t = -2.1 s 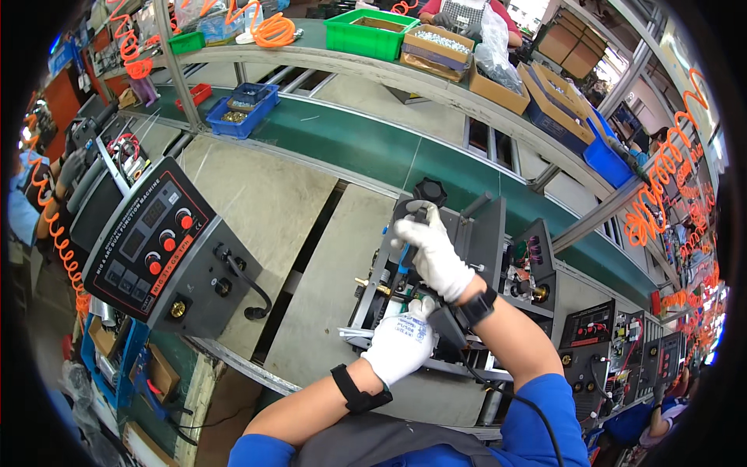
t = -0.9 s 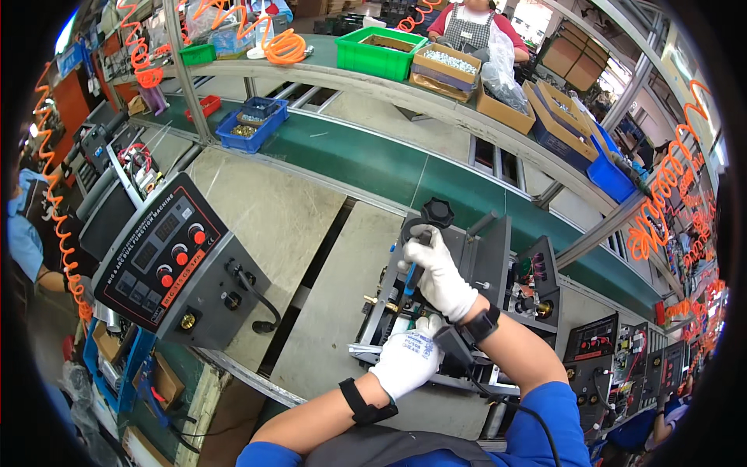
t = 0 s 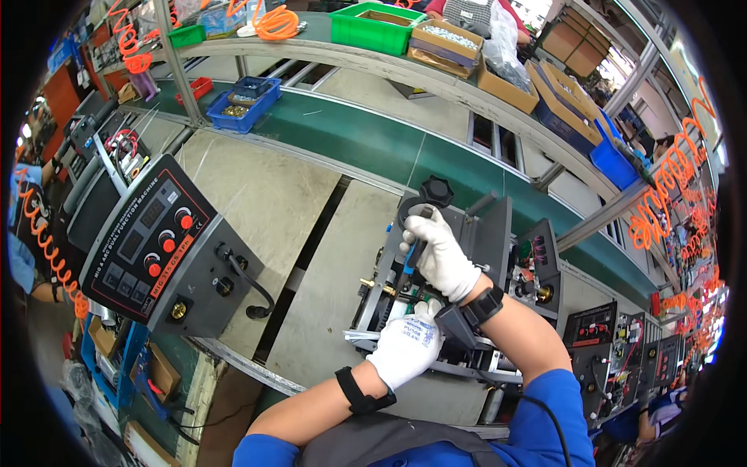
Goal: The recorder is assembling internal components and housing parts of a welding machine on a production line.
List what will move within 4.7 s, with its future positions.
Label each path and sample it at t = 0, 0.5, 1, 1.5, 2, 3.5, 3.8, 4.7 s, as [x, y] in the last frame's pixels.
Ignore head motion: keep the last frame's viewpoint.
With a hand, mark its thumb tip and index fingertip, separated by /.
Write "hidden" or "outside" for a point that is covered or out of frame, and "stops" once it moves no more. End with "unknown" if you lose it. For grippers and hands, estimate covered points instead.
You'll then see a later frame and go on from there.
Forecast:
blue-handled screwdriver: [411, 263] [410, 262] [400, 296] [409, 265] [411, 256] hidden hidden hidden
left hand: [428, 342]/[425, 323] [438, 332]/[433, 305] [440, 327]/[439, 300] [429, 340]/[431, 319] [431, 347]/[428, 320] [133, 382]/[130, 381] [109, 372]/[108, 372] [414, 419]/[429, 414]
right hand: [414, 237]/[416, 218] [389, 271]/[405, 240] [383, 302]/[395, 261] [402, 247]/[415, 225] [393, 251]/[407, 232] [469, 317]/[468, 303] [460, 330]/[463, 308] [422, 425]/[419, 405]

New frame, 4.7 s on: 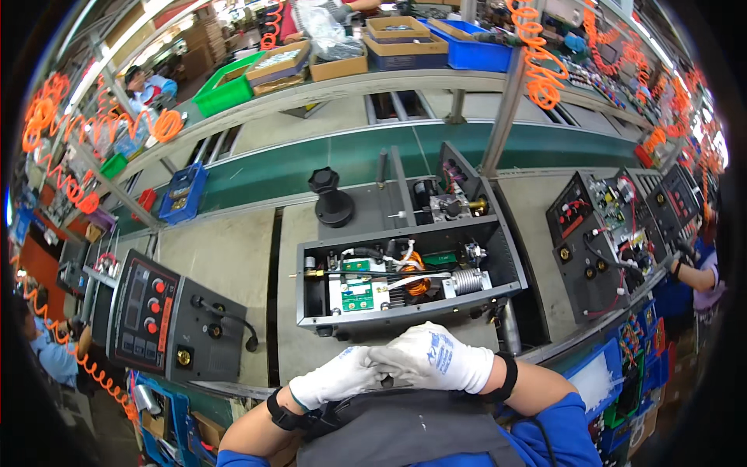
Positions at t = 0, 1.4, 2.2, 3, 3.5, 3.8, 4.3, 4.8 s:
bunch of white cable ties: hidden [365, 333] [341, 231] [339, 222] [363, 217] [364, 221] [376, 231] [376, 232]
left hand: [385, 372]/[402, 364] [361, 321]/[364, 297] [338, 250]/[332, 239] [340, 245]/[331, 236] [356, 231]/[361, 233] [352, 229]/[366, 239] [364, 243]/[361, 253] [364, 244]/[359, 251]
right hand: [388, 374]/[368, 353] [404, 317]/[395, 300] [376, 283]/[372, 274] [369, 275]/[366, 264] [371, 275]/[368, 269] [374, 271]/[377, 273] stops

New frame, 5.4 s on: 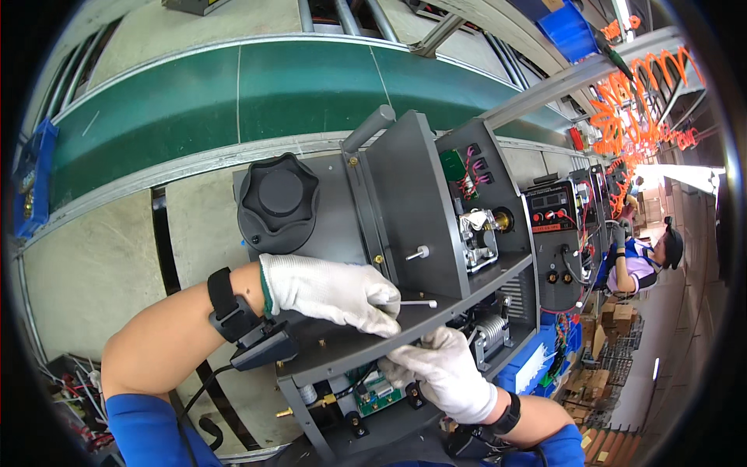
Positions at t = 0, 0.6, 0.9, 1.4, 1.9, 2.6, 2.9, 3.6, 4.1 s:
bunch of white cable ties: [405, 304] [381, 350] [357, 372] [357, 370] [355, 369] [356, 370] [358, 378] [344, 317] [277, 360]
white cable tie: hidden hidden hidden hidden hidden hidden [379, 332] [386, 348] [381, 328]
left hand: [398, 336]/[379, 332] [378, 364]/[366, 367] [384, 340]/[387, 343] [383, 334]/[381, 329] [378, 331]/[381, 332] [381, 333]/[381, 331] [385, 350]/[381, 355] [377, 318]/[379, 320] [301, 380]/[262, 378]
right hand: [394, 348]/[386, 349] [403, 354]/[395, 348] [390, 357]/[380, 349] [385, 353]/[380, 329] [385, 354]/[382, 335] [386, 342]/[381, 326] [386, 341]/[391, 330] [397, 386]/[398, 377] [504, 292]/[501, 275]

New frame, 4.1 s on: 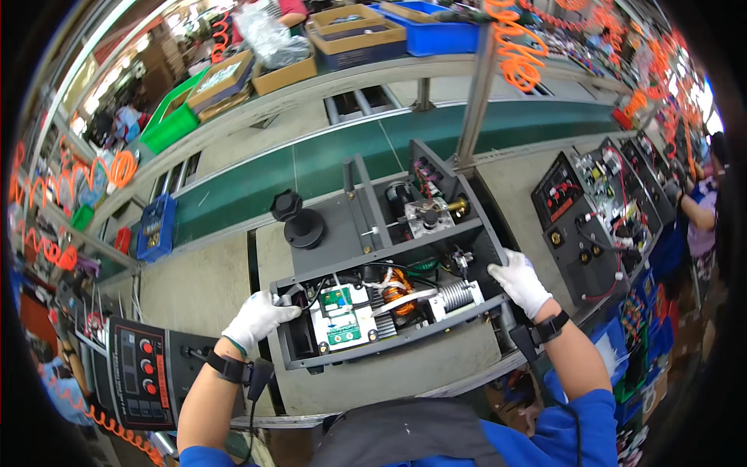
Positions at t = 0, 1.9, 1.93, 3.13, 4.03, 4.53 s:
open grey welding machine chassis: [383, 257] [393, 326] [393, 330] [394, 423] [354, 375] [362, 368]
bunch of white cable ties: [287, 295] [365, 234] [366, 239] hidden hidden hidden
left hand: [297, 309]/[279, 311] [362, 256]/[345, 256] [362, 261]/[346, 261] [209, 439]/[221, 406] outside/[222, 432] outside/[208, 423]
right hand: [493, 269]/[496, 258] [437, 412]/[434, 398] [437, 416]/[435, 402] [524, 422]/[537, 384] [498, 375]/[501, 347] [473, 381]/[495, 353]

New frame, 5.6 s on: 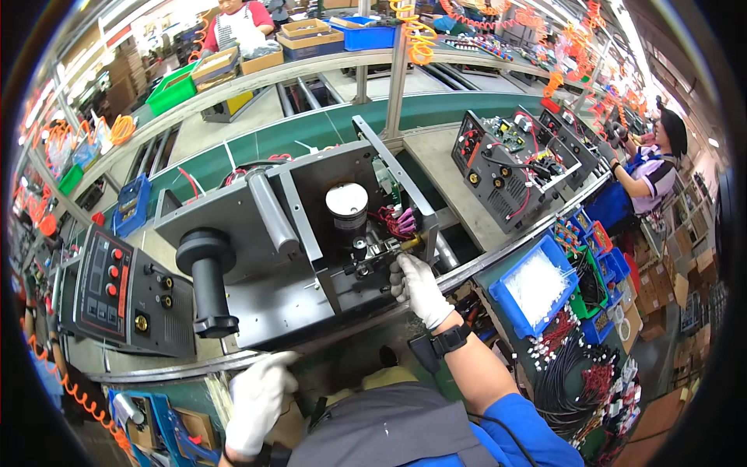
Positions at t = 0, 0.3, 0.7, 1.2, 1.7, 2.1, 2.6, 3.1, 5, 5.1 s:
bunch of white cable ties: hidden hidden [337, 322] [376, 312] [414, 300] [443, 291] hidden hidden hidden hidden
white cable tie: hidden hidden [407, 322] hidden hidden hidden hidden hidden [357, 266] [357, 265]
left hand: [274, 370]/[282, 358] [380, 351]/[395, 342] [375, 317]/[377, 315] [422, 304]/[430, 296] [414, 236]/[420, 227] [414, 237]/[419, 228] [409, 254]/[419, 252] [416, 254]/[416, 242] [350, 300]/[356, 300] [354, 312]/[360, 309]
right hand: [398, 258]/[393, 271] [384, 355]/[375, 335] [448, 310]/[439, 302] [432, 301]/[410, 287] [413, 232]/[413, 223] [401, 220]/[396, 212] [409, 244]/[401, 237] [395, 240]/[393, 236] [364, 286]/[354, 262] [372, 312]/[359, 289]

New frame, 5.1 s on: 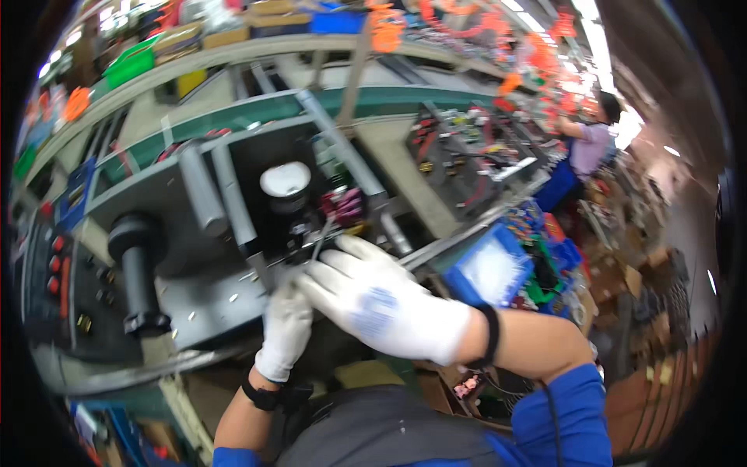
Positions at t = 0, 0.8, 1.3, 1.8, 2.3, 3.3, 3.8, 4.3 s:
open grey welding machine chassis: [239, 228] [239, 228] [239, 228] [239, 228] [239, 228] [239, 228] [262, 221] [262, 218]
bunch of white cable ties: hidden hidden hidden [314, 333] [321, 348] [320, 336] [318, 335] [256, 349]
white cable tie: hidden [335, 335] [339, 316] [343, 301] [305, 306] hidden hidden hidden
left hand: [314, 298]/[320, 295] [300, 340]/[302, 329] [329, 337]/[332, 351] [284, 302]/[286, 299] [296, 306]/[301, 312] [299, 307]/[297, 312] [296, 309]/[295, 316] [290, 313]/[280, 304]
right hand: [337, 295]/[321, 270] [369, 319]/[363, 315] [348, 342]/[332, 328] [361, 320]/[347, 314] [318, 314]/[304, 305] [307, 308]/[301, 309] [306, 311]/[299, 309] [299, 304]/[292, 299]

